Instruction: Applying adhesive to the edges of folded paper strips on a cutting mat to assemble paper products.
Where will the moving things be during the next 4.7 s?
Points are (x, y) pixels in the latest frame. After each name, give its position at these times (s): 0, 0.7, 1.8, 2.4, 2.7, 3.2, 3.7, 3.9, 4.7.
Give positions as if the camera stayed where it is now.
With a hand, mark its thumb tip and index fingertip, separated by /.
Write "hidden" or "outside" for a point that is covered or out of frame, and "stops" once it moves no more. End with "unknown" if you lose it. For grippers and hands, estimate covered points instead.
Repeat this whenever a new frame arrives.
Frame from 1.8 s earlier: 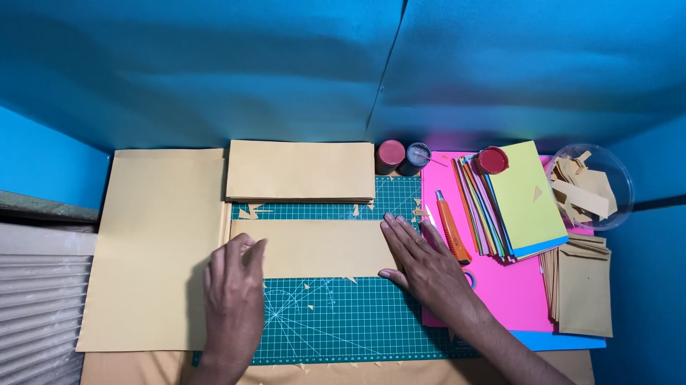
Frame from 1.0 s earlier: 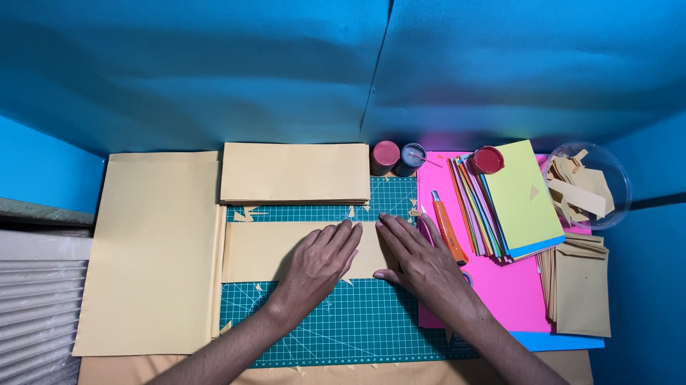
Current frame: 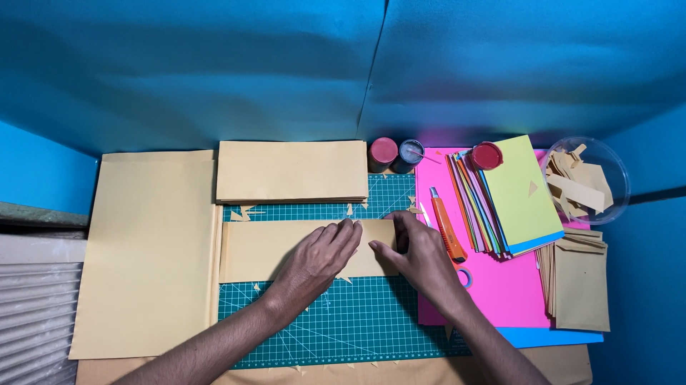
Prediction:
left hand: (340, 248)/(357, 229) (351, 252)/(354, 224) (349, 253)/(355, 221) (382, 239)/(353, 231) (354, 230)/(348, 220) (354, 224)/(350, 221) stops
right hand: (374, 251)/(388, 220) (366, 267)/(390, 237) (368, 265)/(388, 238) (360, 270)/(369, 247) (357, 277)/(366, 248) (355, 280)/(358, 260) (358, 283)/(362, 269) (358, 286)/(361, 269) (360, 290)/(362, 270)

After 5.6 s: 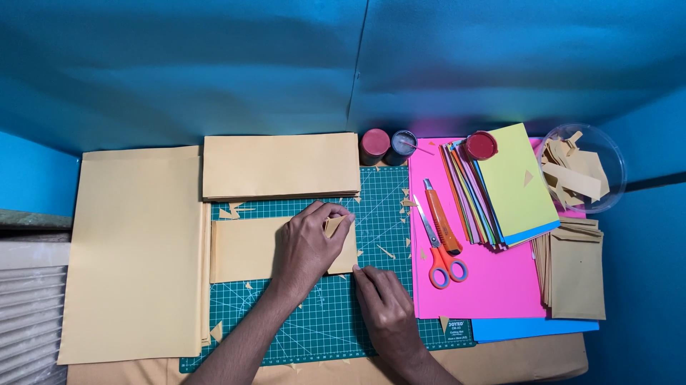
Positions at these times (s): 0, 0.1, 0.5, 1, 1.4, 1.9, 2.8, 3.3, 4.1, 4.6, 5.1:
left hand: (351, 219)/(343, 214) (350, 219)/(342, 214) (350, 221)/(343, 215) (349, 221)/(344, 216) (349, 220)/(344, 215) (349, 220)/(345, 215) (351, 220)/(341, 211) (335, 239)/(351, 216) (348, 249)/(352, 215) (341, 252)/(352, 217) (341, 254)/(352, 217)
right hand: (357, 285)/(356, 267) (357, 285)/(356, 267) (361, 285)/(356, 265) (351, 275)/(356, 259) (350, 280)/(353, 260) (347, 287)/(353, 262) (339, 298)/(354, 266) (339, 298)/(354, 266) (342, 300)/(354, 265) (337, 278)/(353, 232) (334, 287)/(351, 243)

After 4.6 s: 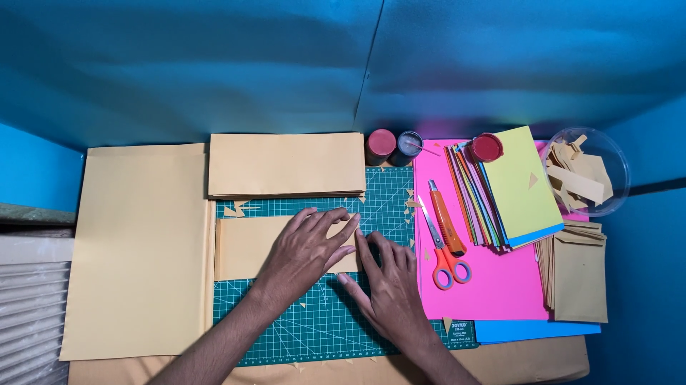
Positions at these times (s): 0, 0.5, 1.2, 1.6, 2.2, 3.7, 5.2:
left hand: (345, 252)/(357, 217) (345, 254)/(357, 217) (347, 254)/(355, 216) (346, 255)/(355, 216) (346, 256)/(353, 222) (346, 255)/(353, 220) (339, 274)/(344, 224)
right hand: (341, 278)/(358, 232) (339, 287)/(356, 243) (338, 312)/(362, 261) (332, 274)/(358, 227) (328, 276)/(358, 221) (335, 331)/(361, 268) (348, 251)/(347, 227)

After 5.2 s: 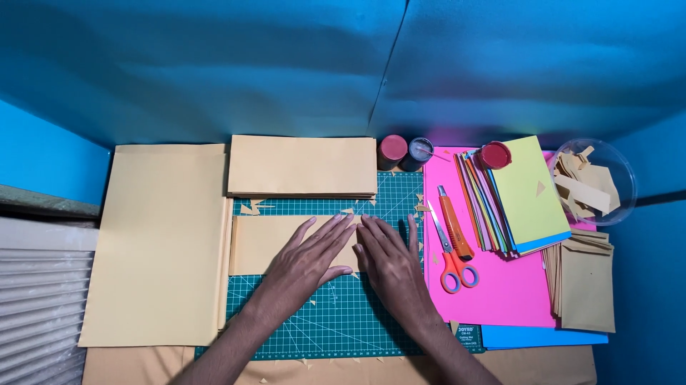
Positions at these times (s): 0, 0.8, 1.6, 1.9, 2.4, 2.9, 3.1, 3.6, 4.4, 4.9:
tan folded paper strip: (301, 244) (324, 252) (353, 268) (350, 275) (348, 283) (349, 281) (352, 280) (351, 279) (315, 198) (354, 279)
left hand: (348, 273)/(354, 224) (282, 256)/(223, 223) (344, 226)/(335, 193) (345, 221)/(343, 203) (343, 220)/(344, 211) (333, 213)/(336, 210) (331, 209)/(337, 210) (341, 219)/(339, 205) (299, 198)/(268, 181) (234, 195)/(280, 184)
right hand: (358, 251)/(358, 227) (388, 271)/(385, 259) (372, 215)/(372, 189) (370, 214)/(368, 193) (375, 213)/(368, 208) (379, 209)/(373, 206) (381, 208)/(375, 206) (383, 207)/(375, 203) (371, 239)/(368, 211) (392, 205)/(387, 188)

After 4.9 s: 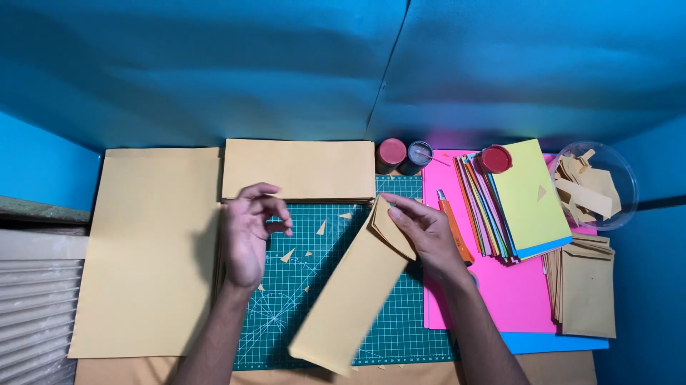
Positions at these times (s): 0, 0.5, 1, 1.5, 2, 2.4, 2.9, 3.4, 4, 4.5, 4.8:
tan folded paper strip: (353, 287) (341, 290) (341, 301) (349, 312) stops
left hand: (229, 203)/(276, 190) (344, 243)/(346, 225) (330, 230)/(330, 213) (327, 235)/(332, 219) (313, 245)/(325, 243) (314, 246)/(319, 245) (311, 251)/(320, 248) stops
right hand: (391, 210)/(385, 193) (370, 238)/(371, 207) (365, 231)/(363, 216) (366, 231)/(361, 219) (371, 240)/(363, 240) (374, 245)/(366, 244) (372, 247)/(366, 247) (372, 250)/(369, 248) (375, 250)/(370, 249) (370, 239)/(361, 231) (368, 251)/(351, 244)

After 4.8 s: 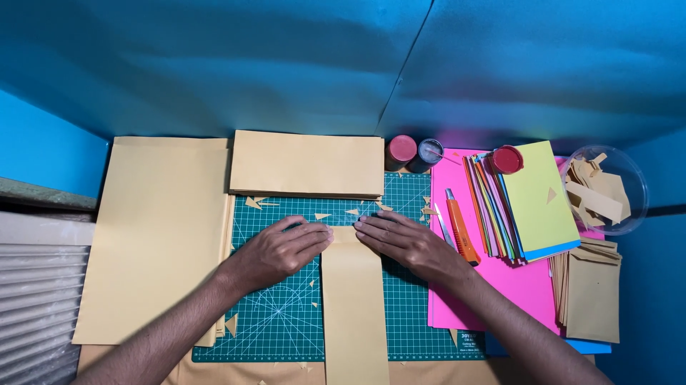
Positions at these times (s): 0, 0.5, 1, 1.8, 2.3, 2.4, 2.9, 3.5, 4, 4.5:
tan folded paper strip: (354, 307) (353, 308) (354, 308) (354, 308) (354, 309) (354, 309) (355, 308) (352, 310) (349, 306) (330, 306)
left hand: (316, 250)/(325, 246) (309, 253)/(324, 246) (359, 273)/(361, 228) (335, 270)/(333, 225) (348, 270)/(328, 221) (367, 267)/(348, 218) (333, 274)/(330, 229) (335, 245)/(336, 217) (331, 227)/(333, 207) (332, 233)/(334, 213)
right hand: (374, 248)/(357, 240) (383, 251)/(360, 239) (388, 256)/(361, 233) (404, 245)/(389, 228) (378, 278)/(369, 235) (378, 278)/(370, 233) (381, 272)/(370, 234) (372, 239)/(367, 222) (448, 222)/(457, 208) (463, 236)/(468, 209)

